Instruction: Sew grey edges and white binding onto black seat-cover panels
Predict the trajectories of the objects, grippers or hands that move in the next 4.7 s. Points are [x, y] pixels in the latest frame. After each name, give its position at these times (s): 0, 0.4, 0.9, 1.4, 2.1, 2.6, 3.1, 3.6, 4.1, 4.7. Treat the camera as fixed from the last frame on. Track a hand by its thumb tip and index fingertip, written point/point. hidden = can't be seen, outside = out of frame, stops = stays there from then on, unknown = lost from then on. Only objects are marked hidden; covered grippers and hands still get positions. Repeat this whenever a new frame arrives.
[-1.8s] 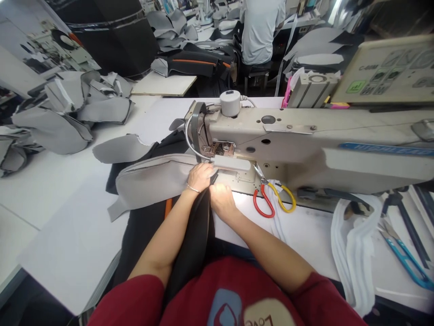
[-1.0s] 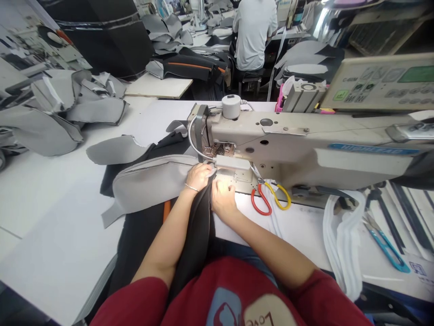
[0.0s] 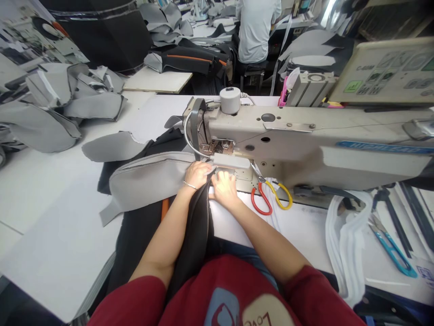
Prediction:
black and grey seat-cover panel with orange stripe: [156, 197] [156, 196] [158, 196] [160, 197] [161, 195] [165, 197] [169, 195] [170, 186] [175, 181] [177, 186]
left hand: [210, 171]/[212, 172] [208, 170]/[212, 172] [207, 172]/[212, 173] [208, 171]/[212, 173] [211, 169]/[213, 172] [209, 180]/[208, 182] [214, 172]/[213, 174] [201, 182]/[205, 183] [209, 176]/[211, 177] [211, 176]/[211, 179]
right hand: [207, 190]/[213, 177] [209, 196]/[207, 188] [200, 211]/[196, 216] [200, 209]/[196, 214] [209, 203]/[200, 208] [211, 201]/[203, 206] [214, 189]/[207, 195] [209, 197]/[208, 200] [207, 190]/[204, 189] [206, 197]/[203, 197]

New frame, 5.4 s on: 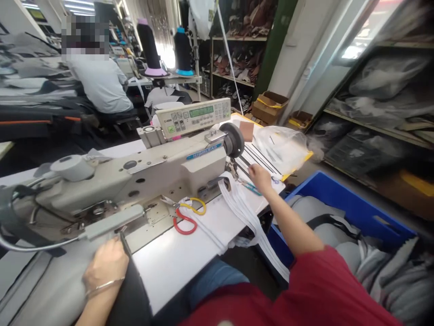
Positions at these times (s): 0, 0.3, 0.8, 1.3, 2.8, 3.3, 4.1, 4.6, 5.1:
black and grey seat-cover panel with orange stripe: [64, 294] [61, 287] [47, 298] outside [27, 321] [10, 321] [10, 316] [8, 315] [2, 325]
short white strip with black edge: hidden hidden [259, 162] [239, 154] [150, 277] [134, 286] [127, 296] stops
left hand: [118, 248]/[123, 243] [119, 249]/[125, 245] [119, 246]/[123, 240] [153, 269]/[153, 249] [124, 259]/[126, 260] [94, 280]/[105, 277] [98, 276]/[97, 285] [99, 276]/[98, 286] [105, 264]/[109, 270]
right hand: [248, 170]/[248, 172] [261, 169]/[264, 168] [261, 172]/[264, 170] [237, 193]/[238, 203] [141, 252]/[143, 252] [120, 263]/[125, 264] [117, 269]/[120, 270] [116, 273]/[122, 276] [114, 267]/[109, 269]

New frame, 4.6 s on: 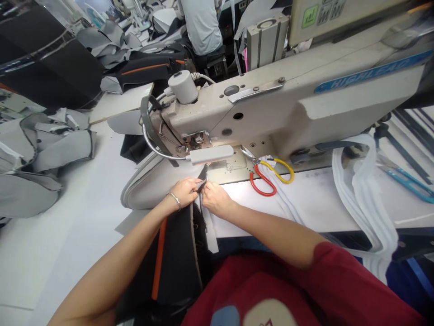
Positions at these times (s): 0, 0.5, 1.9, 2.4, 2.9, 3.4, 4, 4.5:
black and grey seat-cover panel with orange stripe: [159, 188] [158, 191] [168, 193] [166, 198] [163, 199] [172, 196] stops
left hand: [195, 193]/[194, 199] [199, 188]/[200, 192] [200, 175]/[207, 172] [153, 199]/[166, 195] [184, 203]/[186, 200] [198, 204]/[202, 203] [199, 208]/[205, 207] [204, 209]/[204, 207]
right hand: [204, 197]/[207, 200] [203, 193]/[200, 191] [210, 183]/[207, 186] [197, 223]/[203, 219] [184, 270]/[187, 235] [179, 271]/[180, 254] [186, 267]/[187, 256] [182, 268]/[180, 260]

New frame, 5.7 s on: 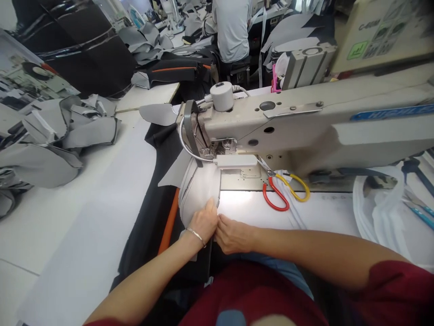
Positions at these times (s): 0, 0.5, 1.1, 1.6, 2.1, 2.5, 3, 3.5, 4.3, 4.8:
black and grey seat-cover panel with orange stripe: [184, 197] [186, 194] [183, 180] [184, 172] [184, 174] [183, 174] [183, 172] [184, 167] [182, 156] [181, 157]
left hand: [212, 213]/[213, 213] [213, 206]/[214, 207] [216, 185]/[216, 184] [216, 179]/[214, 180] [213, 199]/[216, 198] [217, 200]/[216, 198] [214, 196]/[216, 197] [216, 187]/[219, 188] [213, 179]/[216, 179] [215, 182]/[218, 183]
right hand: [218, 236]/[216, 231] [217, 226]/[214, 222] [219, 201]/[218, 201] [216, 208]/[211, 211] [215, 223]/[213, 220] [218, 233]/[214, 231] [220, 210]/[218, 208] [220, 201]/[221, 202] [219, 192]/[220, 192] [214, 200]/[213, 201]

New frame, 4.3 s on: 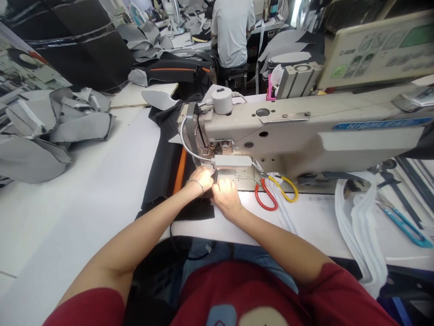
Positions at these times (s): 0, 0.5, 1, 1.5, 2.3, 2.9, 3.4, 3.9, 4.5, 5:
black and grey seat-cover panel with orange stripe: [180, 156] [179, 156] [179, 155] [178, 153] [176, 150] [178, 141] [175, 133] [167, 132] [120, 180] [72, 229]
left hand: [209, 179]/[212, 179] [211, 182]/[213, 183] [214, 179]/[214, 183] [209, 186]/[210, 189] [207, 190]/[208, 193] [210, 172]/[209, 176] [209, 168]/[211, 169] [208, 161]/[212, 156] unknown
right hand: [214, 191]/[215, 191] [209, 199]/[208, 200] [202, 209]/[198, 206] [194, 211]/[193, 211] [194, 213]/[193, 206] [201, 192]/[197, 184] [204, 189]/[198, 180] [203, 187]/[196, 185] [209, 187]/[201, 181] [182, 184]/[172, 176]

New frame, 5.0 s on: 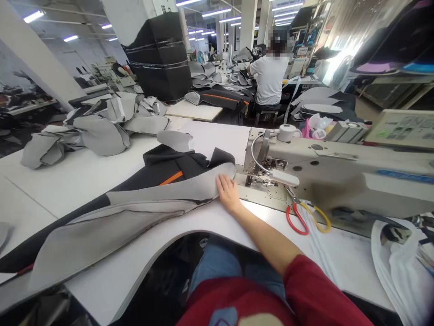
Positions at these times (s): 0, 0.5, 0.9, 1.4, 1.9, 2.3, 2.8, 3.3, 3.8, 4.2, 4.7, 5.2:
black and grey seat-cover panel with orange stripe: [146, 195] [165, 197] [176, 196] [183, 196] [183, 197] [181, 202] [174, 213] [174, 213] [174, 213] [174, 204] [181, 200] hidden
long white binding tape: [322, 254] [322, 254] [322, 254] [322, 254] [322, 254] [322, 254] [341, 274] [257, 261] [263, 247] [266, 242] [258, 234] [256, 230]
right hand: [223, 187]/[216, 178] [230, 204]/[225, 200] [237, 203]/[232, 199] [240, 202]/[235, 199] [240, 201]/[235, 198] [266, 208]/[262, 210] [338, 229]/[334, 230] [263, 289]/[262, 295] [270, 213]/[262, 210] [259, 195]/[255, 196] [253, 196]/[248, 191] [258, 196]/[255, 192]

